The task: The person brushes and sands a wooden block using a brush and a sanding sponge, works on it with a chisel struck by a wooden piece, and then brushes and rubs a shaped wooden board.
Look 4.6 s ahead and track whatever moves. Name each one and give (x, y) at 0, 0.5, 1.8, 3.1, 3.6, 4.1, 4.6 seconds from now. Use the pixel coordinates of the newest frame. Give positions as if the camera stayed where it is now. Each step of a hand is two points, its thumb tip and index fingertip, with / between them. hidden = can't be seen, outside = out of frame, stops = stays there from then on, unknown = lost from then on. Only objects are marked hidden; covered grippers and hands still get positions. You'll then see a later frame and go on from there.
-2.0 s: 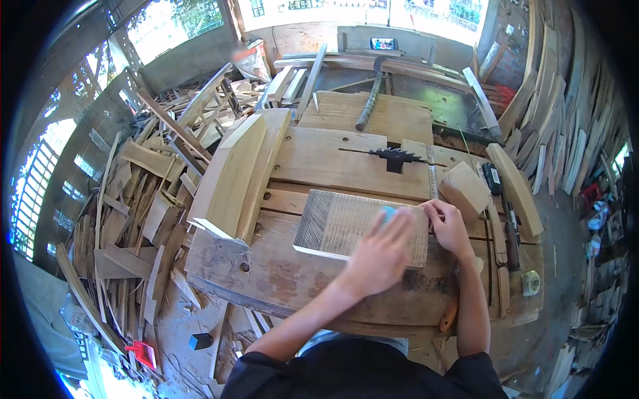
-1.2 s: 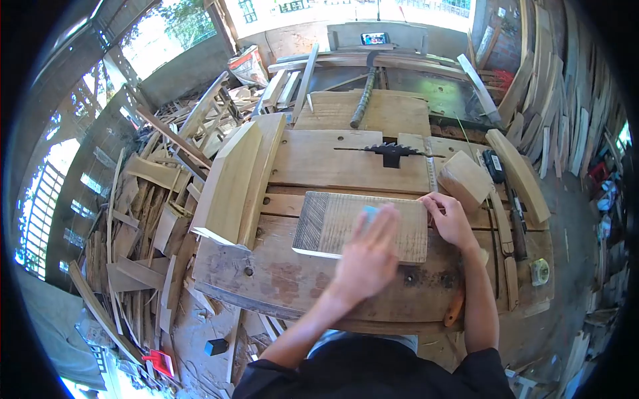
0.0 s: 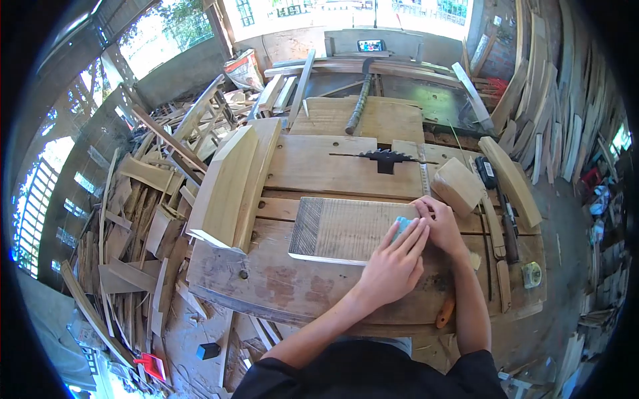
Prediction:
blue sanding sponge: (401, 227) (308, 213) (263, 231) stops
left hand: (417, 257)/(422, 225) (338, 233)/(333, 201) (281, 340)/(272, 326) (336, 365)/(332, 362) (343, 351)/(351, 353) (316, 336)/(332, 341) (313, 308)/(334, 316)
right hand: (418, 202)/(415, 204) (412, 205)/(413, 208) (424, 339)/(412, 336) (392, 362)/(393, 365) (400, 345)/(394, 351) (429, 310)/(416, 298) (439, 309)/(431, 293)

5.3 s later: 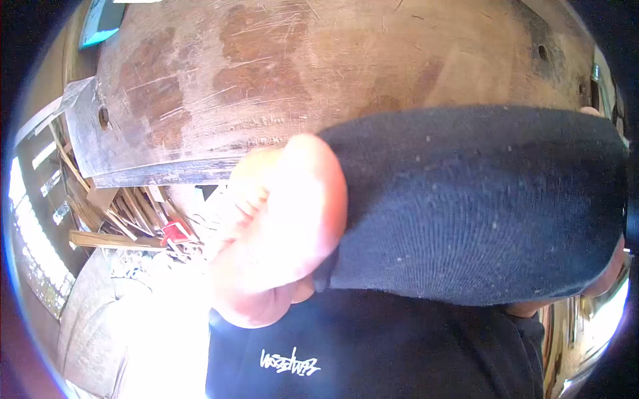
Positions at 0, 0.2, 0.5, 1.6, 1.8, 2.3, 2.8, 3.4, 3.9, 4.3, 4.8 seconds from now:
left hand: (222, 177)/(287, 173) (223, 184)/(283, 182) (261, 203)/(309, 203) (284, 190)/(311, 194) (293, 221)/(322, 215) (381, 187)/(407, 180) (348, 241)/(366, 224) unknown
right hand: (568, 149)/(549, 95) (564, 147)/(543, 92) (571, 157)/(550, 109) (589, 89)/(555, 39) (595, 151)/(571, 101) (597, 136)/(570, 94) (494, 226)/(472, 211) unknown

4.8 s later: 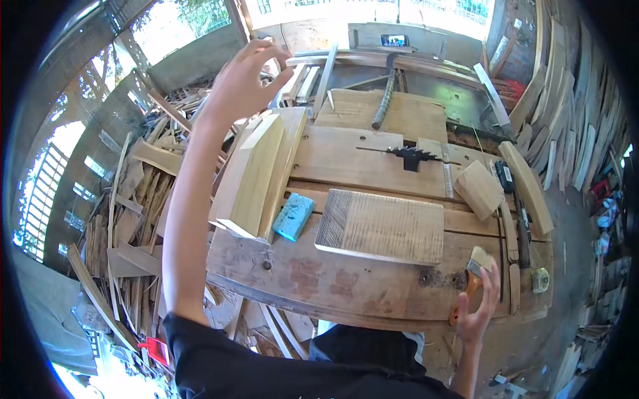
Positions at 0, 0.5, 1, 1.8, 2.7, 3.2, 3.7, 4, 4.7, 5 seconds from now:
chisel with dark handle: (522, 229) (522, 229) (522, 229) (522, 229) (522, 229) (522, 235) (537, 232) (556, 196) (452, 183) (435, 215)
curved wooden stick with notched end: (293, 82) (293, 82) (296, 78) (408, 111) (542, 308) (542, 318) (541, 313) (538, 315) (467, 251) (452, 260)
left hand: (287, 71)/(283, 57) (319, 86)/(303, 78) (299, 92)/(294, 86) (393, 143)/(393, 125) (453, 279)/(471, 227) (519, 247)/(529, 247) (536, 253)/(548, 249) (562, 180)/(568, 151) (490, 190)/(491, 182) (479, 233)/(490, 208)
right hand: (464, 292)/(483, 269) (469, 297)/(480, 275) (460, 293)/(479, 269) (496, 301)/(505, 273) (534, 317)/(537, 307) (527, 329)/(532, 318) (530, 335)/(534, 311) (529, 338)/(532, 311) (458, 266)/(462, 248) (459, 257)/(454, 244)

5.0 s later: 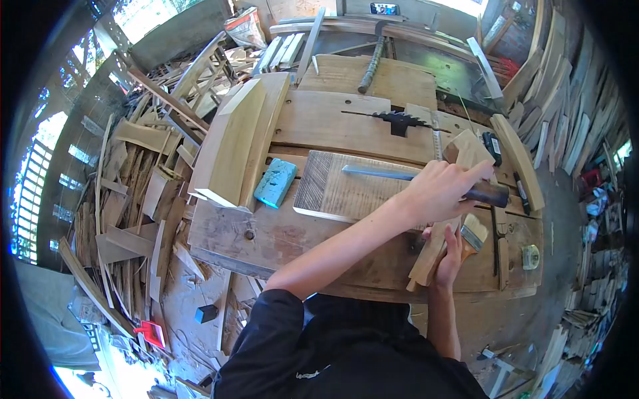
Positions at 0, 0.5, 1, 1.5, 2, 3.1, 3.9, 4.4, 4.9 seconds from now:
chisel with dark handle: (424, 182) (429, 186) (439, 180) (430, 166) (416, 151) (413, 190) (390, 187) (395, 175) (380, 170)
curved wooden stick with notched end: (442, 229) (532, 230) (528, 215) (551, 227) (508, 187) (512, 230) (526, 233) (525, 221) (474, 201)
left hand: (471, 202)/(483, 176) (486, 205)/(477, 179) (503, 198)/(500, 165) (490, 177)/(483, 146) (477, 154)/(468, 124) (476, 210)/(482, 172) (453, 207)/(458, 167) (459, 199)/(461, 161) (443, 189)/(442, 152)
right hand: (449, 226)/(444, 212) (521, 254)/(530, 234) (514, 255)/(534, 225) (535, 246)/(542, 226) (502, 226)/(522, 194) (506, 268)/(496, 251) (511, 256)/(523, 232) (505, 255)/(527, 227) (455, 253)/(482, 215)

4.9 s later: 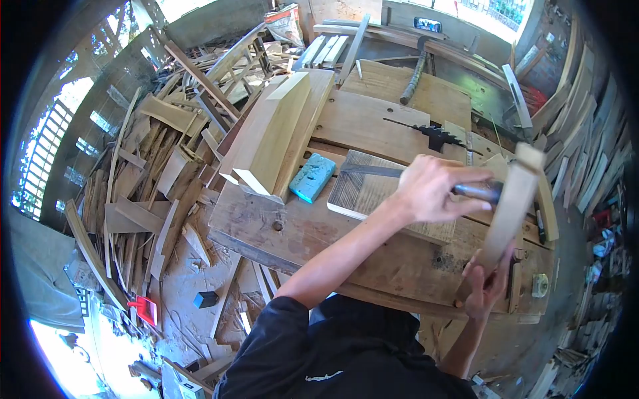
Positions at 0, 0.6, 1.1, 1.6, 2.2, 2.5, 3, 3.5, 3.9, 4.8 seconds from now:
chisel with dark handle: (424, 180) (420, 177) (478, 217) (469, 211) (457, 201) (452, 191) (433, 179) (457, 201) (457, 194) (450, 183)
curved wooden stick with notched end: (504, 221) (527, 242) (550, 264) (558, 271) (532, 249) (521, 253) (535, 258) (529, 254) (535, 248) (519, 238)
left hand: (481, 206)/(485, 170) (481, 200)/(483, 164) (533, 251)/(536, 216) (525, 243)/(525, 210) (510, 238)/(520, 200) (501, 232)/(506, 197) (482, 219)/(482, 187) (504, 244)/(511, 211) (508, 239)/(511, 204) (493, 219)/(494, 183)
right hand: (482, 268)/(509, 236) (508, 276)/(526, 250) (534, 296)/(534, 272) (537, 299)/(551, 275) (511, 290)/(528, 260) (506, 296)/(513, 266) (504, 280)/(526, 256) (502, 290)/(522, 263) (519, 291)/(530, 264) (483, 276)/(512, 247)

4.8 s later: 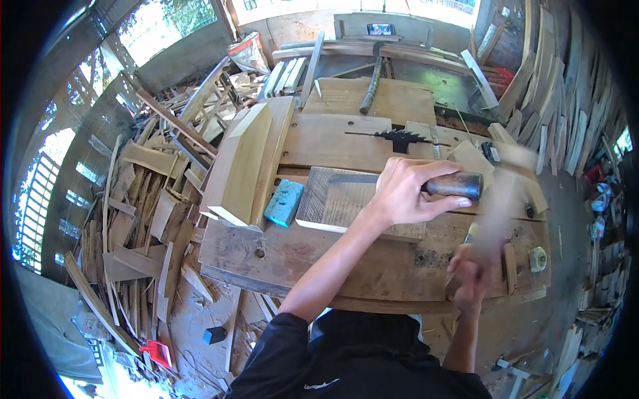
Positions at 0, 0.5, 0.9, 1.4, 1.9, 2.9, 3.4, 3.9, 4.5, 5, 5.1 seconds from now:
chisel with dark handle: (407, 183) (430, 208) (423, 202) (403, 190) (410, 200) (420, 202) (403, 193) (382, 180) (339, 150) (351, 165) (346, 167)
curved wooden stick with notched end: (495, 219) (556, 267) (540, 255) (492, 227) (497, 229) (507, 232) (512, 233) (461, 212) (496, 222) (514, 200) (511, 202)
left hand: (460, 208)/(454, 171) (492, 235)/(489, 200) (484, 225)/(478, 190) (463, 206)/(453, 172) (471, 222)/(463, 188) (486, 217)/(474, 186) (469, 206)/(456, 175) (437, 194)/(428, 164) (382, 144)/(379, 122) (397, 162)/(403, 148) (402, 174)/(407, 164)
right hand: (465, 265)/(491, 230) (525, 290)/(522, 254) (505, 277)/(525, 248) (474, 269)/(486, 240) (475, 266)/(502, 231) (490, 266)/(489, 244) (490, 263)/(500, 233) (450, 255)/(478, 215) (484, 256)/(510, 220) (515, 224)/(528, 196) (511, 215)/(523, 187)

